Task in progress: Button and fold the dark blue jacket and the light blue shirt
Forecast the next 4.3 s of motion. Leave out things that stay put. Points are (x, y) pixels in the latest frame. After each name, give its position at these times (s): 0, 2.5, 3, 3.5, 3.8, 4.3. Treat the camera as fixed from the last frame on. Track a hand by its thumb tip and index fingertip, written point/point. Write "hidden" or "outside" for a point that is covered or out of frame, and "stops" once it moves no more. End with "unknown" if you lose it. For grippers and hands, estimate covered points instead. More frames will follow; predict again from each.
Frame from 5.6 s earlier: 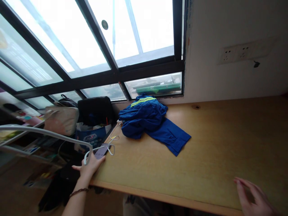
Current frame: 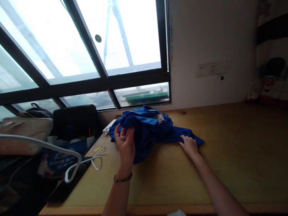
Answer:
dark blue jacket with reflective stripes: (145, 131) (155, 137) (162, 149) (177, 186) (169, 180) (166, 169)
left hand: (138, 132)/(125, 125) (161, 187)/(161, 175) (102, 175)/(107, 174) (141, 160)/(145, 159) (158, 138)/(157, 128) (144, 127)/(145, 127)
right hand: (179, 141)/(180, 137) (202, 147)/(196, 141) unknown

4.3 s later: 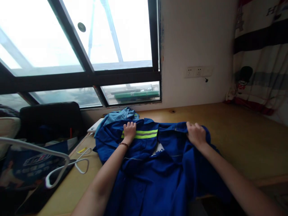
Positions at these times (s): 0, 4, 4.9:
dark blue jacket with reflective stripes: (155, 165) (159, 176) (158, 162)
right hand: (190, 131)/(189, 127) outside/(197, 184) (166, 128)/(164, 124)

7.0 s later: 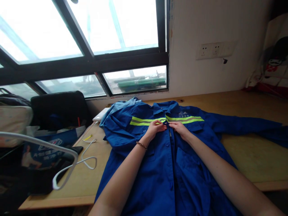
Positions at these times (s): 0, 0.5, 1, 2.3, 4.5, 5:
left hand: (164, 124)/(162, 124) (164, 124)/(163, 124) (168, 125)/(165, 126) (167, 120)/(166, 116) unknown
right hand: (169, 125)/(166, 123) (169, 124)/(166, 122) (167, 126)/(168, 127) (171, 133)/(169, 129) (180, 128)/(176, 124) (184, 125)/(178, 122)

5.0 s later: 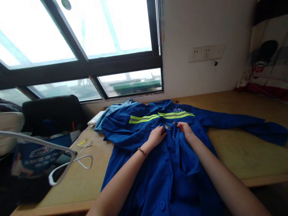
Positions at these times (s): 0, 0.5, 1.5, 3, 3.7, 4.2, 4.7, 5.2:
left hand: (165, 134)/(164, 132) (164, 134)/(163, 134) (163, 131)/(163, 131) (165, 135)/(161, 130) (159, 123)/(159, 120) (159, 125)/(159, 119) (161, 143)/(162, 139) (162, 141)/(160, 140)

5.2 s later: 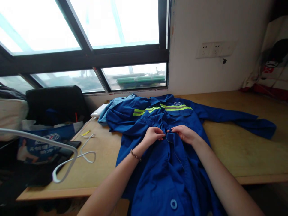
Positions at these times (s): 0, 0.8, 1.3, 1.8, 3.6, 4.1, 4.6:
right hand: (172, 132)/(169, 131) (169, 131)/(168, 131) (166, 132)/(166, 133) (164, 133)/(167, 134) (175, 142)/(175, 137) (175, 141)/(175, 137) (177, 140)/(177, 140)

